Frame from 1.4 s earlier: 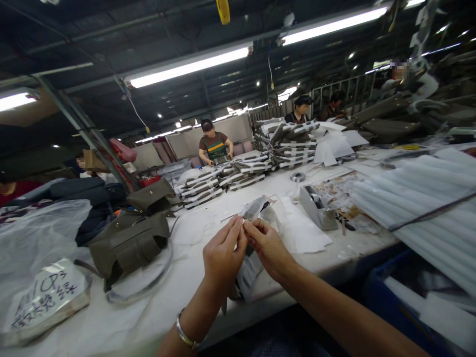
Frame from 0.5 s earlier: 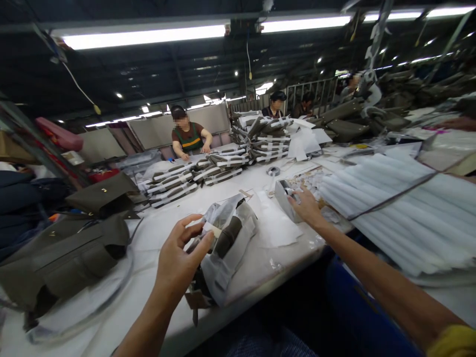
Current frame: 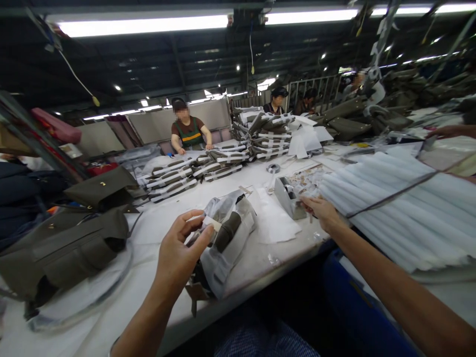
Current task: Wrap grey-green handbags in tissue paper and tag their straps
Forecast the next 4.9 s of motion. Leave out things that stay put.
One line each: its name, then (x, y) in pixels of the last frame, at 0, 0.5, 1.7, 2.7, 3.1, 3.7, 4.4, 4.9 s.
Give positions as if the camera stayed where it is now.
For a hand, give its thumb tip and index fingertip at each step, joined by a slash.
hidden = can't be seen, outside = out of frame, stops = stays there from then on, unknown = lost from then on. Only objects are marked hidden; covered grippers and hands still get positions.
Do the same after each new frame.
tissue-wrapped grey-green handbag: (223, 242) (222, 245) (218, 255) (215, 260) (216, 259) (216, 247) (222, 248) (223, 246)
small white paper strap tag: (212, 224) (213, 222) (214, 228) (212, 229) (208, 232) (196, 226) (206, 235) (216, 237)
left hand: (212, 227)/(202, 214) (212, 225)/(203, 212) (215, 237)/(210, 219) (212, 239)/(210, 222) (210, 234)/(208, 226) (199, 225)/(197, 221) (206, 234)/(201, 227) (218, 240)/(217, 230)
right hand: (301, 198)/(299, 202) (277, 217)/(274, 220) (216, 226)/(221, 200) (221, 230)/(218, 202) (214, 235)/(213, 204) (238, 269)/(230, 236) (281, 260)/(288, 240) (225, 244)/(222, 244)

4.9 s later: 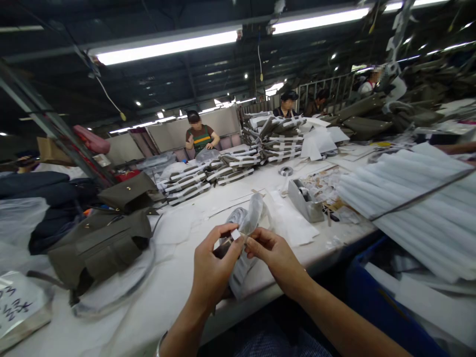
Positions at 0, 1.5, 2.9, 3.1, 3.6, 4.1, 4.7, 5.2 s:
tissue-wrapped grey-green handbag: (244, 243) (255, 226) (245, 238) (246, 238) (245, 236) (245, 237) (243, 241) (242, 243)
small white paper strap tag: (237, 234) (243, 233) (227, 232) stops
left hand: (239, 237)/(237, 228) (241, 251)/(247, 233) (228, 233)/(215, 224) stops

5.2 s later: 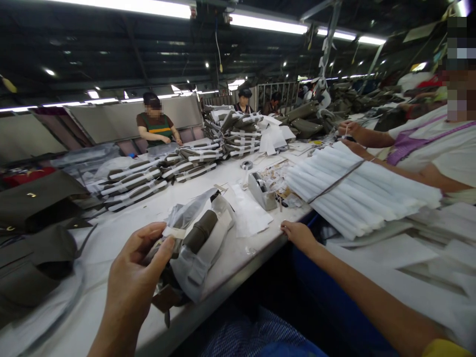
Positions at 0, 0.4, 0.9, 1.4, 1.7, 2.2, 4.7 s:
right hand: (283, 229)/(281, 232) (283, 228)/(284, 230) (271, 212)/(274, 222) (277, 227)/(276, 218) (280, 218)/(282, 216) (275, 197)/(274, 200) (274, 196)/(273, 200)

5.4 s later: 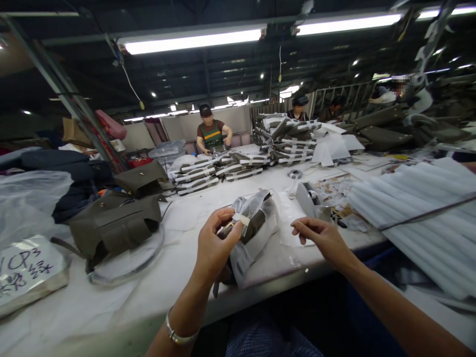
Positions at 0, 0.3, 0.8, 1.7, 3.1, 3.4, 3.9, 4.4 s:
tissue-wrapped grey-green handbag: (245, 236) (247, 238) (246, 240) (250, 235) (254, 235) (251, 233) (250, 231) (244, 227)
small white paper strap tag: (241, 219) (241, 224) (242, 230) (248, 229) (238, 223) (237, 224) hidden hidden
left hand: (239, 223)/(232, 214) (242, 230)/(235, 216) (243, 238)/(237, 221) (246, 233)/(235, 216) (240, 231)/(228, 215) (235, 233)/(225, 216) (234, 247)/(219, 222) (236, 249)/(225, 239)
right hand: (295, 227)/(292, 230) (245, 228)/(248, 237) (247, 233)/(253, 245) (255, 232)/(255, 238) (247, 220)/(234, 227) (246, 220)/(231, 231) (246, 210)/(242, 220) (241, 208)/(229, 216)

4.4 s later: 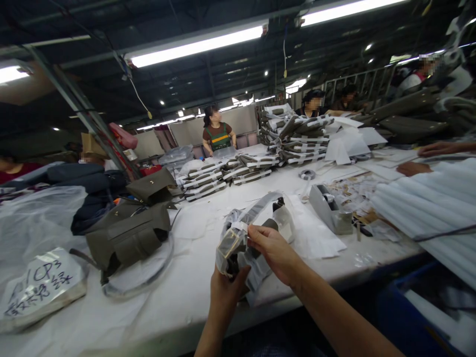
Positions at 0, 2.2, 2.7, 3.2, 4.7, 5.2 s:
grey-green handbag with gold clasp: (129, 236) (129, 236) (129, 236) (129, 236) (267, 274) (251, 242)
right hand: (248, 224)/(235, 231) (277, 280)/(267, 278) (276, 285)/(271, 279) (276, 286)/(271, 280) (268, 227)/(272, 227) (281, 248)/(282, 227)

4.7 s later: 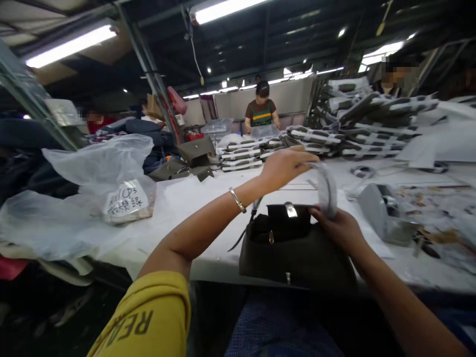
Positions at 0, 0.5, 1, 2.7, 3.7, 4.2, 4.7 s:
grey-green handbag with gold clasp: (296, 248) (281, 219) (282, 241) (290, 237) (287, 239) (286, 240) (266, 245)
white tissue sheet with cutout: hidden (224, 193) (224, 193) (251, 193) (278, 203) (278, 202) (274, 212)
left hand: (310, 165)/(317, 159) (253, 228)/(247, 213) (286, 270)/(288, 234) (282, 257)/(290, 244) unknown
right hand: (310, 208)/(311, 210) (316, 231)/(322, 213) (313, 260)/(301, 228) (286, 199)/(283, 195) (287, 229)/(280, 219) (281, 224)/(277, 218) (300, 242)/(298, 239)

